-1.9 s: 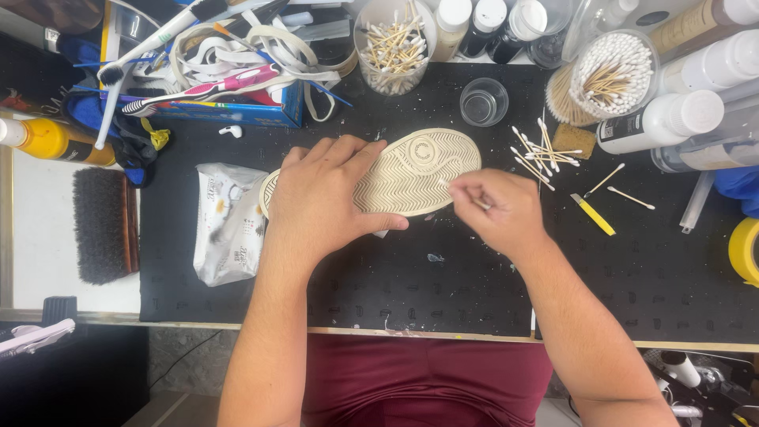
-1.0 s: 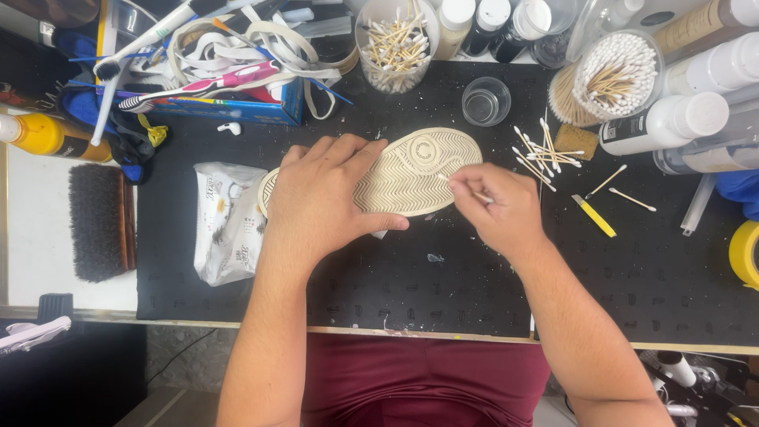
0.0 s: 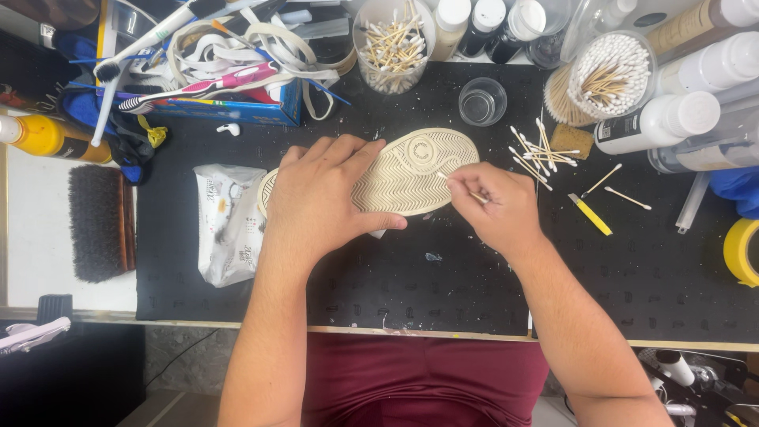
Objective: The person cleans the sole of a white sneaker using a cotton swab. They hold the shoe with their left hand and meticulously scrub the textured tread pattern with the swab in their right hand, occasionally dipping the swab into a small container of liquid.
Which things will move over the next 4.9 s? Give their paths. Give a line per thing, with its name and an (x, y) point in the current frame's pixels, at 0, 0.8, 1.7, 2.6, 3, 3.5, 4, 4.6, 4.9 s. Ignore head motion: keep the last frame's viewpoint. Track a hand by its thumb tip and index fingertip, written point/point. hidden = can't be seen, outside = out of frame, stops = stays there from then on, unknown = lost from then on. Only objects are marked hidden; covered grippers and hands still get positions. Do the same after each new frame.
wooden cotton swab: (465, 189) (465, 199) (506, 136) (467, 174) (462, 183) (457, 191) (459, 193) (461, 194) (467, 193)
right hand: (453, 185)/(454, 178) (448, 196)/(449, 191) (492, 128)/(496, 126) (461, 179)/(460, 172) (454, 184)/(456, 177) (448, 191)/(450, 187) (447, 189)/(449, 185) (446, 189)/(450, 186) (449, 183)/(452, 182)

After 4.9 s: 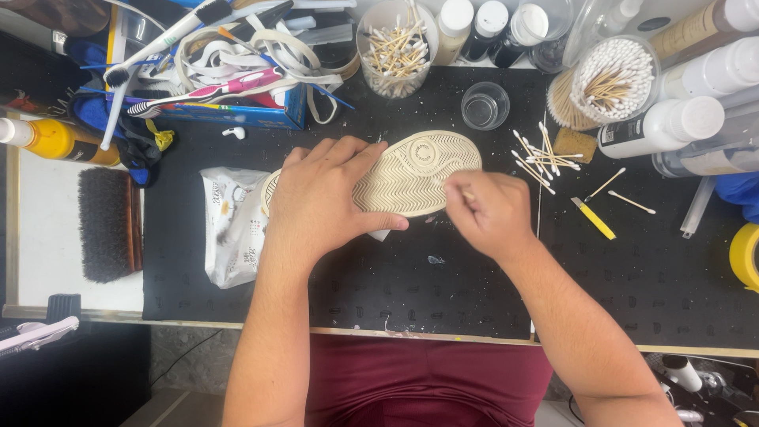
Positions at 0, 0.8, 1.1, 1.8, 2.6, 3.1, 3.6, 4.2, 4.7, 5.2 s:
wooden cotton swab: (467, 195) (465, 189) (467, 198) (464, 186) (462, 183) (456, 193) stops

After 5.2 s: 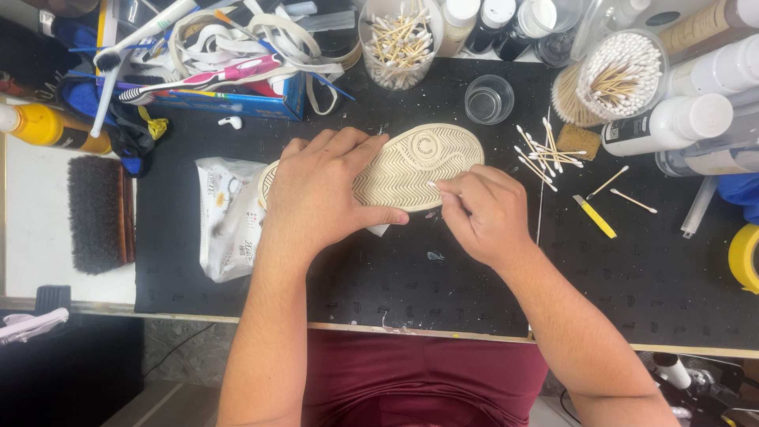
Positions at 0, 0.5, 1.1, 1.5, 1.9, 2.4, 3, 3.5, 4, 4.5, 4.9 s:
wooden cotton swab: (455, 192) (458, 191) (459, 183) (458, 186) (462, 184) (456, 192) (507, 111) (463, 183) stops
right hand: (445, 192)/(445, 188) (447, 189)/(447, 185) (450, 182)/(447, 175) (445, 187)/(445, 183) (450, 180)/(449, 177) (444, 192)/(444, 188) (501, 108)/(503, 110) (452, 184)/(452, 176) (445, 186)/(449, 183) stops

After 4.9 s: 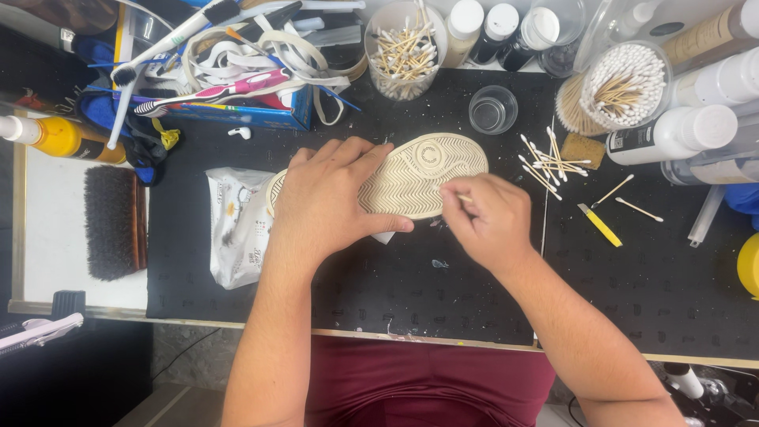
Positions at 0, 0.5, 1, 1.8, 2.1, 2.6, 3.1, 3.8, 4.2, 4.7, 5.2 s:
wooden cotton swab: (464, 197) (458, 196) (457, 200) (457, 195) (458, 190) (461, 196) (455, 195) (457, 201) (455, 205) (450, 203) (449, 206)
right hand: (446, 191)/(450, 187) (443, 191)/(444, 186) (441, 194)/(444, 191) (442, 191)/(444, 187) (443, 188)/(447, 184) (442, 191)/(445, 187) (440, 191)/(443, 187) (441, 196)/(443, 195) (437, 200)/(441, 199) stops

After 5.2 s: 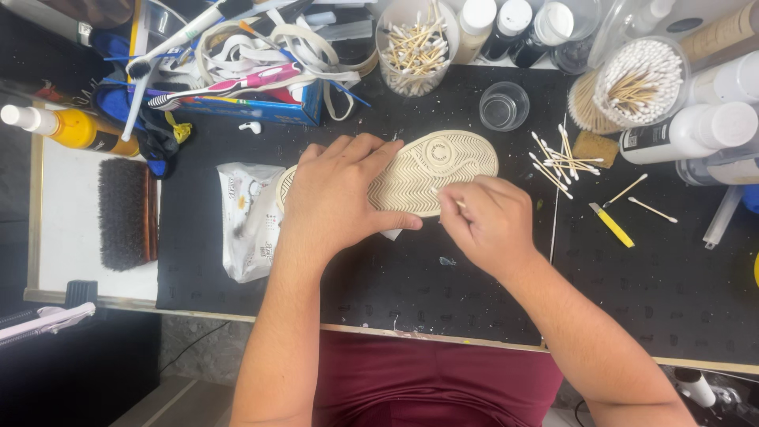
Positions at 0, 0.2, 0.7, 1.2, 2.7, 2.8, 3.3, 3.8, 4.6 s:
white sneaker with cream sole: (388, 179) (389, 179) (390, 179) (390, 200) (381, 192) (380, 190) stops
wooden cotton swab: (458, 202) (466, 195) (481, 181) (540, 138) hidden hidden hidden hidden hidden
wooden cotton swab: hidden hidden hidden hidden (567, 176) (565, 178) (529, 141) (517, 114) (458, 194)
left hand: (417, 233)/(397, 142) (417, 234)/(396, 142) (416, 233)/(397, 141) (417, 247)/(399, 162) (404, 249)/(393, 153) (404, 249)/(393, 154) (405, 245)/(394, 149) stops
right hand: (444, 197)/(447, 195) (451, 189)/(454, 187) (466, 177)/(465, 171) (532, 129)/(537, 137) (567, 182)/(569, 173) (571, 182)/(571, 178) (525, 145)/(530, 142) (509, 118)/(516, 120) (447, 198)/(450, 189)

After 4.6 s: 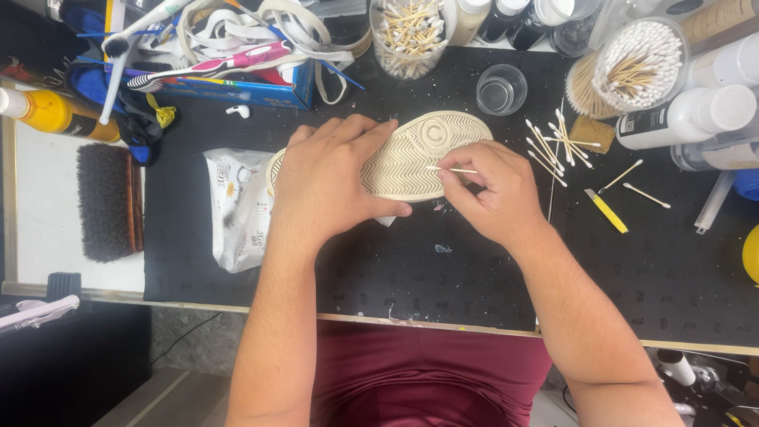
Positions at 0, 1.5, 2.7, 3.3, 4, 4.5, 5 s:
wooden cotton swab: (455, 170) (455, 170) (449, 182) (451, 177) (453, 177) (523, 97) (511, 129)
right hand: (444, 174)/(447, 165) (441, 173)/(445, 169) (439, 177)/(446, 175) (437, 174)/(444, 174) (438, 175)/(447, 176) (514, 97)/(523, 102) (487, 132)/(488, 128)

